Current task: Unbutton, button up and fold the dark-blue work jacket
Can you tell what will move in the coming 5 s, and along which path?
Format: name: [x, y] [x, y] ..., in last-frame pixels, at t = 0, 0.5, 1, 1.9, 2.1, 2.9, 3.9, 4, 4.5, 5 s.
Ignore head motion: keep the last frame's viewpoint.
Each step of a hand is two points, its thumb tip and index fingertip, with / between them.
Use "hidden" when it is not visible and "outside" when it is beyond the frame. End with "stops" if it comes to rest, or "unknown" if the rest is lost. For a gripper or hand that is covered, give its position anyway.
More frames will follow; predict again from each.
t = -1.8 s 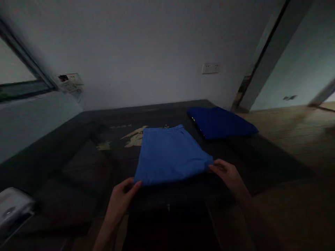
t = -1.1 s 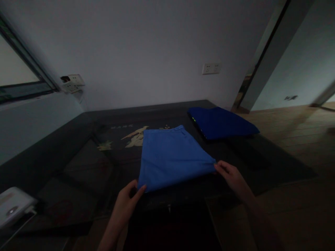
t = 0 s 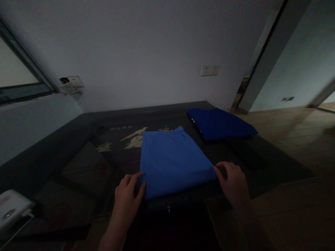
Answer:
left hand: [143, 182]/[144, 174] [170, 185]/[174, 172] [171, 184]/[174, 171] [193, 185]/[195, 169] [194, 184]/[195, 169] [190, 185]/[193, 170] [161, 178]/[165, 164] unknown
right hand: [215, 167]/[216, 167] [205, 159]/[208, 163] [210, 163]/[210, 163] [197, 147]/[201, 147] [199, 143]/[201, 142] [178, 138]/[181, 131] [188, 168]/[187, 155] unknown

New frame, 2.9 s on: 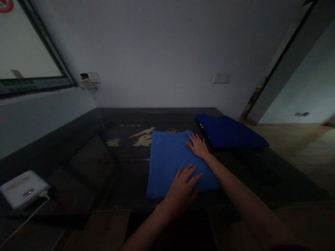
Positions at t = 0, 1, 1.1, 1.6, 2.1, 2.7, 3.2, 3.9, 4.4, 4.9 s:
light-blue work jacket with reflective stripes: [177, 160] [177, 160] [177, 160] [177, 160] [177, 160] [177, 160] [179, 157] [182, 166] [180, 153] [184, 150]
left hand: [198, 189]/[202, 175] [168, 179]/[173, 166] unknown
right hand: [186, 142]/[190, 135] [196, 173]/[194, 159] unknown

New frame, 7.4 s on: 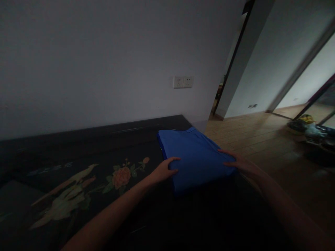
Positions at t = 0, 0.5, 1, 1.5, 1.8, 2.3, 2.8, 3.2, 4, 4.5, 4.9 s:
left hand: [177, 170]/[180, 159] [177, 172]/[181, 160] [179, 166]/[179, 154] [195, 180]/[198, 166] [196, 180]/[199, 167] [199, 185]/[202, 171] [183, 196]/[194, 179] [184, 194]/[197, 184] [185, 193]/[196, 184] [185, 191]/[196, 182] [168, 203]/[179, 193]
right hand: [222, 162]/[218, 150] [222, 163]/[218, 151] [218, 149]/[217, 143] [188, 137]/[188, 132] [187, 136]/[186, 130] [161, 143]/[160, 136] [206, 142]/[204, 140] [225, 157]/[224, 156] [229, 162]/[229, 161] [226, 162]/[226, 158] [234, 159]/[230, 153]

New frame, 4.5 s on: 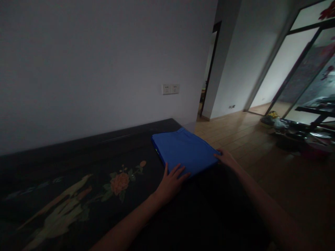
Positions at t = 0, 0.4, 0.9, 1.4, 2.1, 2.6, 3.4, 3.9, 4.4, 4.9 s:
left hand: [182, 183]/[190, 174] [169, 194]/[177, 184] outside outside outside outside outside outside outside outside
right hand: [213, 154]/[213, 152] [218, 150]/[215, 145] [106, 237]/[110, 247] outside outside outside outside outside outside outside

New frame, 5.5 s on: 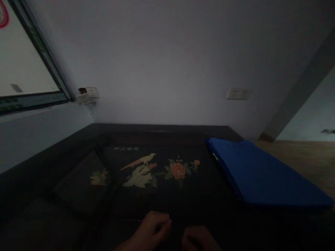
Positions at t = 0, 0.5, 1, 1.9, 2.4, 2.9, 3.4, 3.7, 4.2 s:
left hand: [175, 218]/[165, 237] [173, 219]/[164, 235] [173, 220]/[164, 237] [173, 224]/[165, 241] [173, 224]/[168, 241] [173, 225]/[168, 242] [173, 225]/[169, 243] [172, 227]/[168, 243] [176, 223]/[174, 237]

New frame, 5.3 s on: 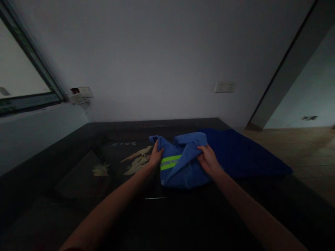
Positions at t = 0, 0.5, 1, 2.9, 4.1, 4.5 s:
light-blue work jacket with reflective stripes: [184, 162] [187, 169] [190, 178] [160, 174] [169, 166] [171, 164]

